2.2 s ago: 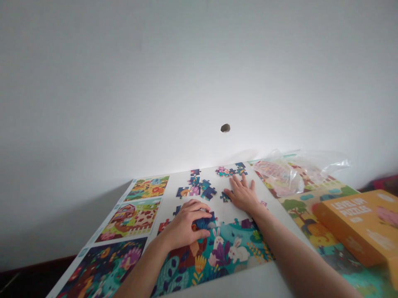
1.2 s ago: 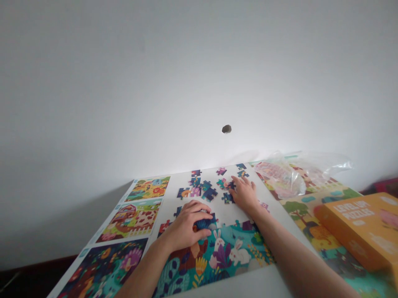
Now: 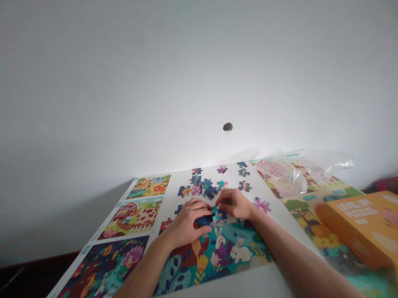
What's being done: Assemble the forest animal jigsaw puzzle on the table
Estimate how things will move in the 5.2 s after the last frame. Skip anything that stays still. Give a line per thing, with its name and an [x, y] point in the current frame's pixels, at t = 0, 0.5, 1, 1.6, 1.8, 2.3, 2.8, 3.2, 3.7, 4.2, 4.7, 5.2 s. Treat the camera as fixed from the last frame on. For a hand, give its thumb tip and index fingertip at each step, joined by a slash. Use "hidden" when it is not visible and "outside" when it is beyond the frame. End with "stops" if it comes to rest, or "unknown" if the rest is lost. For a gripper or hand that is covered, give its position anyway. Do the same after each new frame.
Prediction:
teal and navy puzzle piece: [217, 213] [215, 212] [216, 212] [219, 218] [220, 217] [221, 217] [220, 215] [219, 214] [222, 204] [226, 202] [225, 205] [226, 195]
left hand: [211, 229]/[214, 217] [208, 212]/[212, 203] [212, 215]/[214, 209] [208, 218]/[218, 218] [206, 216]/[215, 220] [204, 216]/[218, 222] [203, 219]/[220, 225] [203, 219]/[220, 224] [202, 215]/[217, 219] [202, 214]/[215, 221] [193, 208]/[204, 211] [182, 204]/[183, 195]
right hand: [221, 207]/[216, 207] [215, 205]/[213, 202] [213, 203]/[214, 196] [216, 207]/[214, 209] [216, 208]/[215, 210] [217, 215]/[216, 210] [223, 207]/[224, 207] [224, 208]/[223, 207] [225, 201]/[222, 199] [229, 198]/[224, 197] [227, 201]/[223, 200] [232, 191]/[228, 191]

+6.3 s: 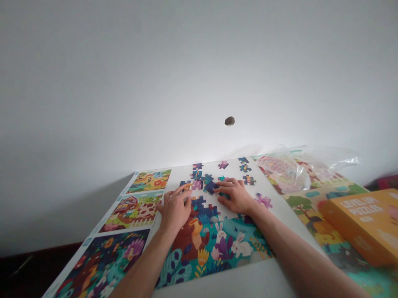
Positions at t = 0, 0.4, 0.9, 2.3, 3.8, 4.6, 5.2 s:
teal and navy puzzle piece: [225, 193] [224, 194] [224, 194] [225, 194] [213, 191] [218, 194] [219, 199]
left hand: [188, 197]/[192, 193] [186, 198]/[190, 191] [181, 199]/[181, 191] [196, 199]/[198, 191] [206, 208]/[210, 197] [205, 209]/[211, 194] [206, 211]/[214, 196]

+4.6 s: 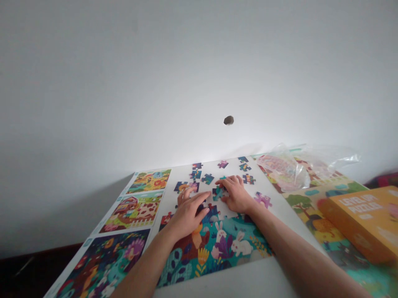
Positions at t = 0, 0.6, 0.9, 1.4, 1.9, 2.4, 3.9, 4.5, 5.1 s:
teal and navy puzzle piece: [218, 194] [219, 198] [220, 198] [222, 206] stops
left hand: [205, 208]/[211, 194] [206, 210]/[214, 195] [207, 211]/[216, 195] [208, 215]/[219, 202] [209, 215]/[219, 206] [212, 222]/[223, 218] [211, 221]/[221, 223] stops
right hand: [225, 199]/[217, 185] [220, 193]/[214, 185] [220, 191]/[217, 186] [221, 197]/[218, 198] [221, 200]/[218, 202] [220, 202]/[218, 204] [221, 217]/[217, 181] [222, 196]/[221, 180] [220, 199]/[220, 188]

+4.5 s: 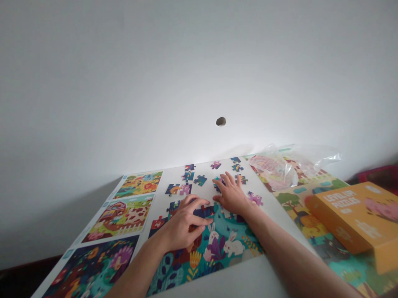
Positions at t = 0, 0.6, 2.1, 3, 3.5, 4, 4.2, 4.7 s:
right hand: [214, 197]/[214, 181] [212, 201]/[212, 190] [212, 194]/[223, 179] [197, 224]/[190, 198] unknown

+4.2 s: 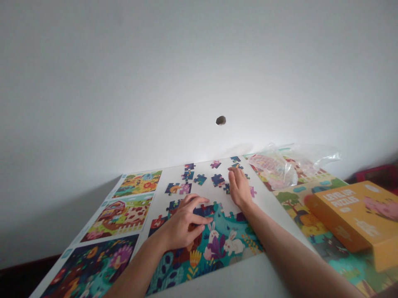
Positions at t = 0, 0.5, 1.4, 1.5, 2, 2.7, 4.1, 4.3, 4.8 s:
teal and pink puzzle piece: [222, 185] [222, 185] [217, 184] [218, 183] [218, 183] [218, 183] [206, 201] stops
dark blue puzzle piece: [217, 180] [217, 180] [218, 177] [225, 175] [229, 178] hidden [228, 177] stops
navy puzzle piece with teal leaves: [227, 190] hidden hidden hidden hidden hidden [240, 187] stops
left hand: [202, 224]/[214, 224] [202, 224]/[214, 224] [202, 225]/[215, 223] [202, 225]/[215, 223] [201, 225]/[215, 223] [200, 226]/[215, 223] [202, 207]/[203, 188] [203, 210]/[206, 194] [201, 208]/[200, 199]
right hand: [231, 174]/[227, 169] [219, 187]/[220, 186] [220, 182]/[224, 176] [224, 180]/[228, 176] [228, 180]/[230, 180] [229, 187]/[221, 179] [210, 199]/[205, 180] [208, 202]/[203, 179] [208, 198]/[206, 183]

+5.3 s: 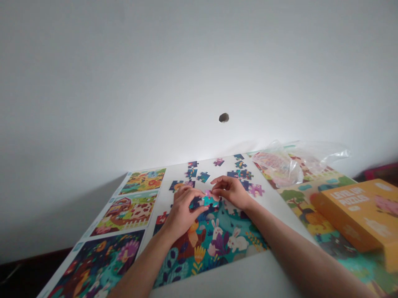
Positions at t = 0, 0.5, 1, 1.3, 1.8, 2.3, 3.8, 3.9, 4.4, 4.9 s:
teal and pink puzzle piece: [210, 199] [211, 200] [224, 201] [227, 203] [230, 204] [231, 206] [231, 205] stops
left hand: [206, 205]/[203, 198] [206, 205]/[204, 198] [207, 208]/[209, 206] [210, 220]/[217, 214] [208, 219]/[221, 219] [208, 219]/[225, 219] stops
right hand: [213, 192]/[212, 185] [214, 192]/[212, 186] [223, 194]/[219, 193] [229, 198]/[225, 197] [232, 199]/[227, 199] [230, 204]/[229, 200] [225, 202]/[223, 190] [226, 203]/[223, 188] [229, 209]/[224, 186] [232, 208]/[226, 183]

